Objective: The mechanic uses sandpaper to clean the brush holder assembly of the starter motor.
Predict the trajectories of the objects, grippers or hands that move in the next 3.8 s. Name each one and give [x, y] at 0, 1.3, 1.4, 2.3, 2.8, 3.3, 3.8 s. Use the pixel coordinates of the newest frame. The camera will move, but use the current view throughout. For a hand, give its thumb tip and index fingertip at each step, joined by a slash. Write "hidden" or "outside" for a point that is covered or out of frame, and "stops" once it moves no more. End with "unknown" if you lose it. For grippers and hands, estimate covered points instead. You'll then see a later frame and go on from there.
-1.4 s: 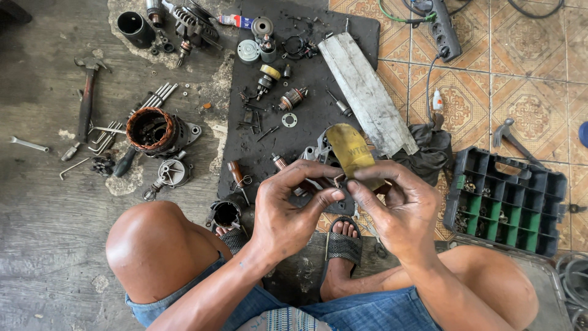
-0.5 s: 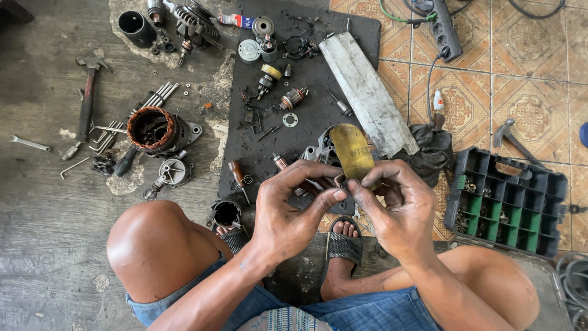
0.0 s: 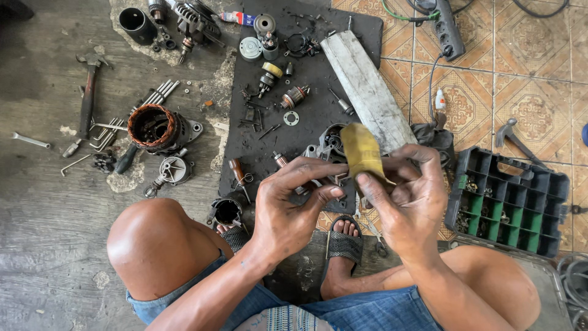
yellow-backed sandpaper piece: [362, 154] [378, 158] [376, 158] [336, 154] [341, 157] [334, 147] [331, 146]
small copper brush holder piece: [341, 178] [342, 178] [342, 178] [330, 175] [327, 168] hidden hidden
left hand: [342, 188]/[345, 173] [342, 190]/[345, 175] [345, 191]/[344, 176] [333, 180]/[334, 175] [331, 178]/[329, 171] [332, 171]/[334, 170] [325, 166]/[325, 164]
right hand: [365, 183]/[391, 167] [365, 186]/[372, 172] [365, 187]/[370, 173] [339, 175]/[340, 175] [345, 183]/[349, 178] [330, 167]/[336, 167] [331, 165]/[335, 173]

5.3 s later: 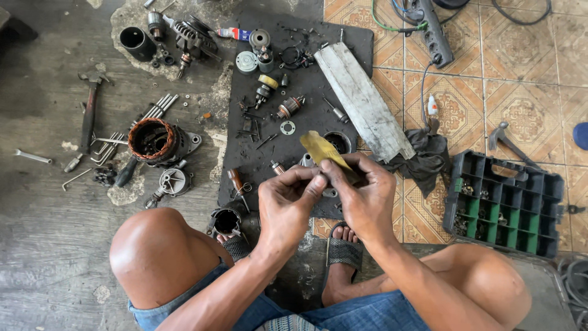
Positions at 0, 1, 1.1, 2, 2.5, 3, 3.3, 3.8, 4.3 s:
yellow-backed sandpaper piece: [324, 152] [327, 160] [332, 154] [331, 156] [329, 153] [334, 153] [331, 158] [334, 159] [340, 163]
right hand: [325, 168]/[329, 172] [331, 175]/[331, 171] [336, 170]/[339, 167] [335, 173]/[340, 183] [335, 172]/[339, 182] [339, 170]/[342, 181] [335, 175]/[339, 187] [338, 175]/[341, 188] [341, 177]/[344, 191]

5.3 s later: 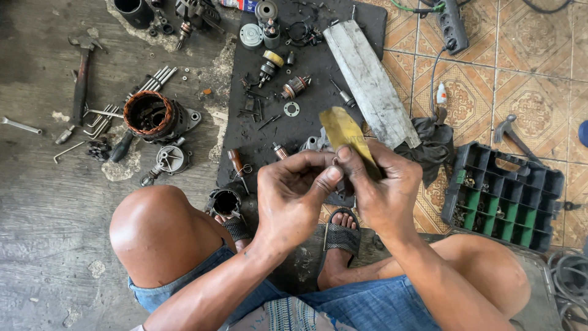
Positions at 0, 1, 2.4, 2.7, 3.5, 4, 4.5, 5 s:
yellow-backed sandpaper piece: [349, 139] [339, 147] [374, 141] [372, 138] [359, 165] [348, 155] [334, 148] [268, 244]
small copper brush holder piece: [335, 163] [333, 161] [350, 157] [348, 161] [348, 175] [326, 163] [307, 153] [290, 143]
left hand: [342, 173]/[344, 169] [342, 173]/[343, 173] [350, 167]/[347, 158] [352, 176]/[348, 156] [355, 190]/[352, 176] [347, 180]/[342, 172] [342, 166]/[337, 166] [291, 149]/[296, 148]
right hand: [344, 156]/[345, 170] [347, 159]/[340, 158] [362, 168]/[369, 159] [359, 168]/[368, 156] [356, 183]/[364, 180] [344, 175]/[349, 180] [337, 169]/[337, 172] [266, 255]/[274, 253]

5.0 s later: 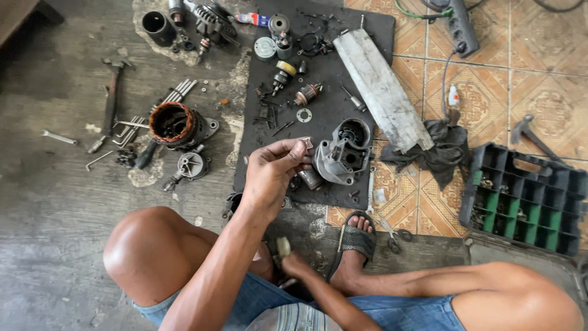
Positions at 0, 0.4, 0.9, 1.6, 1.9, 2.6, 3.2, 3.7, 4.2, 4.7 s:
yellow-backed sandpaper piece: [284, 247] [283, 253] [285, 251] [356, 155] [363, 169] [358, 169] [363, 178] [358, 170] [360, 170] [355, 172]
small copper brush holder piece: [305, 143] [318, 146] [324, 146] [335, 164] [347, 174] hidden hidden hidden hidden hidden
left hand: [306, 148]/[311, 148] [318, 150]/[322, 149] [323, 156]/[328, 150] [337, 173]/[336, 166] [356, 186]/[350, 177] [360, 186]/[351, 173] [365, 194]/[359, 181] [357, 189]/[350, 178] [360, 196]/[354, 187] [355, 188]/[348, 180]
right hand: [282, 258]/[290, 256] [280, 286]/[286, 285] [281, 278]/[284, 280] [352, 176]/[352, 170] [358, 182]/[361, 187] [357, 182]/[359, 185] [365, 189]/[369, 191] [355, 181]/[360, 192] [358, 182]/[360, 189] [352, 184]/[355, 189]

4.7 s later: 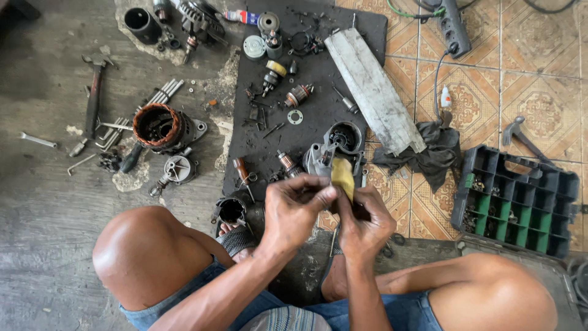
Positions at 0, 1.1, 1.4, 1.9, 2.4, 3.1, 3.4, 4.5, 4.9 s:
yellow-backed sandpaper piece: [343, 178] [343, 172] [342, 180] [390, 182] [381, 204] [358, 197] [355, 202] [335, 215] [336, 211]
small copper brush holder piece: hidden hidden [324, 168] [327, 177] [338, 184] [343, 189] [347, 194] [336, 185] [337, 181]
left hand: [342, 196]/[335, 186] [342, 192]/[337, 184] [326, 177]/[324, 170] [327, 188]/[328, 179] [341, 198]/[339, 186] [350, 205]/[347, 191] [353, 210]/[348, 197] [340, 197]/[334, 187] [340, 197]/[335, 186]
right hand: [340, 190]/[342, 196] [339, 187]/[343, 194] [339, 190]/[346, 197] [366, 192]/[381, 181] [364, 198]/[391, 192] [358, 206]/[368, 202] [355, 199]/[362, 200] [339, 195]/[344, 193] [342, 187]/[346, 188]

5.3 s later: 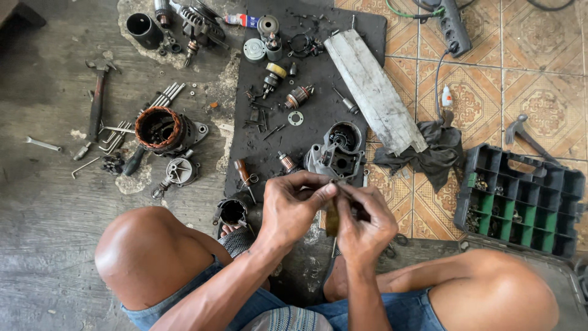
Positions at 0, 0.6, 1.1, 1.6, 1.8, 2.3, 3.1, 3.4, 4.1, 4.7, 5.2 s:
yellow-backed sandpaper piece: [333, 211] [327, 215] [357, 198] [350, 210] [350, 210] [357, 196] [344, 190] [352, 195] [344, 219] stops
small copper brush holder piece: [334, 183] [322, 164] [327, 175] [338, 185] [339, 186] [341, 189] [336, 184] [338, 186] [342, 194] stops
left hand: [337, 192]/[332, 184] [323, 174]/[321, 168] [327, 184]/[327, 177] [344, 198]/[340, 186] [344, 201]/[340, 187] [347, 204]/[342, 189] [343, 200]/[332, 185] [342, 201]/[333, 186] [350, 211]/[344, 194] [344, 208]/[337, 197] [345, 210]/[339, 201]
right hand: [339, 193]/[339, 190] [326, 196]/[329, 193] [347, 198]/[362, 173] [349, 199]/[354, 192] [352, 199]/[355, 193] [354, 195]/[363, 198] [340, 205]/[350, 204] [345, 208]/[367, 189] [349, 201]/[352, 200] stops

